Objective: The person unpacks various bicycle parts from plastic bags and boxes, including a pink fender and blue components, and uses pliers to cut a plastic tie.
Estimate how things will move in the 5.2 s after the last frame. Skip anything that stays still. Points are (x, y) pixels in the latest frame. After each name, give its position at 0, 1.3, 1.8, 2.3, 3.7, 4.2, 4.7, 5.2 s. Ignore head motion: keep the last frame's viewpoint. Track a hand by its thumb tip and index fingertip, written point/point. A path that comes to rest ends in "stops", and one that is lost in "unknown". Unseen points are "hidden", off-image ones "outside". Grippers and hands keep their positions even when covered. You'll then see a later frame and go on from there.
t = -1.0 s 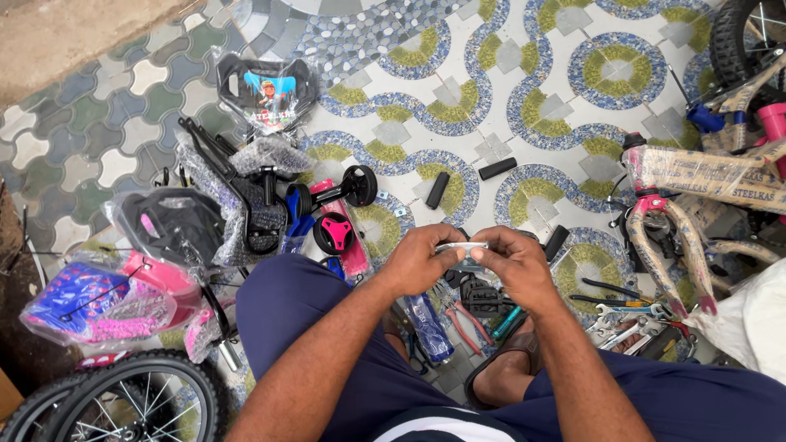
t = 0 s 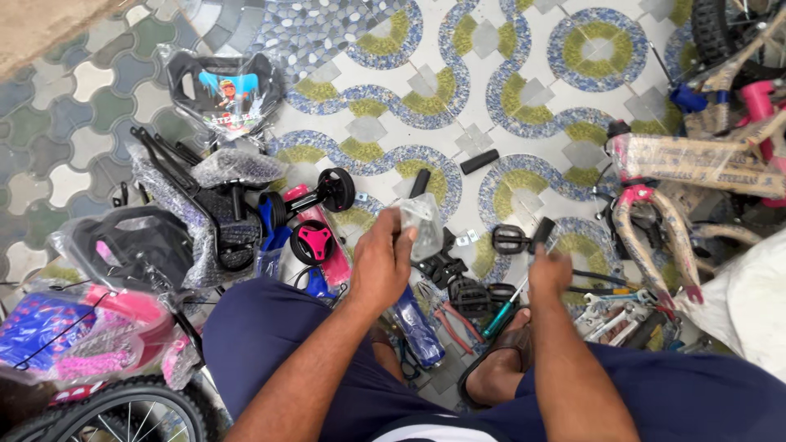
small clear plastic parts bag: (421, 225) (449, 252) (463, 263) (465, 260) (459, 276) (455, 254) (452, 268) (465, 280)
screwdriver with green handle: (507, 307) (481, 290) (488, 294) (492, 300) (444, 321) stops
left hand: (412, 231)/(402, 220) (437, 271)/(448, 246) (438, 277)/(458, 259) (448, 282)/(462, 259) (452, 290)/(465, 266) (440, 271)/(453, 247) (456, 288)/(457, 251) (460, 260)/(458, 255)
right hand: (536, 239)/(550, 249) (478, 300)/(475, 300) (485, 302)/(487, 305) (493, 299)/(491, 298) (460, 287)/(462, 280) (464, 294)/(468, 297) (462, 290)/(462, 283) (467, 294)/(471, 270)

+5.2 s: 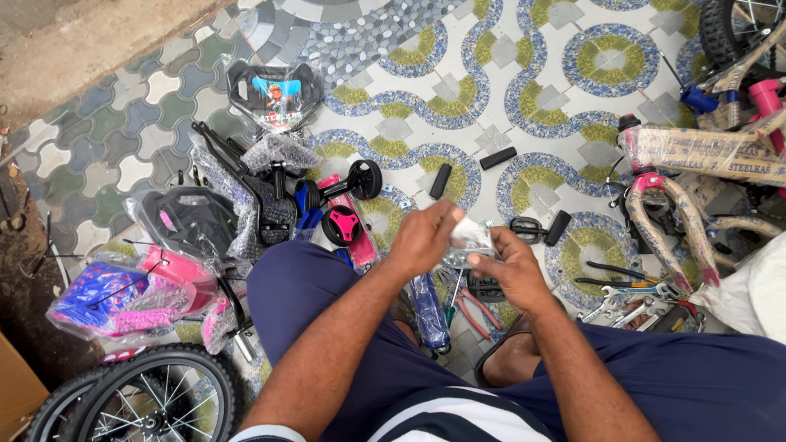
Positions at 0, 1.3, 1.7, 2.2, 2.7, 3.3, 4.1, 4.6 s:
small clear plastic parts bag: (469, 242) (477, 234) (469, 241) (476, 241) (494, 231) (492, 239) (503, 229) (472, 213)
left hand: (464, 219)/(461, 217) (462, 221)/(454, 228) (463, 222)/(463, 224) (471, 224)/(472, 224) (481, 233)/(480, 229) (478, 243)/(470, 235) (489, 225)/(484, 214) (456, 194)/(450, 174)
right hand: (472, 256)/(475, 237) (500, 233)/(492, 235) (475, 255)/(488, 239) (468, 254)/(469, 249) (524, 218)/(520, 217) (498, 267)/(504, 257) (530, 227)/(531, 226) (501, 225)/(500, 223)

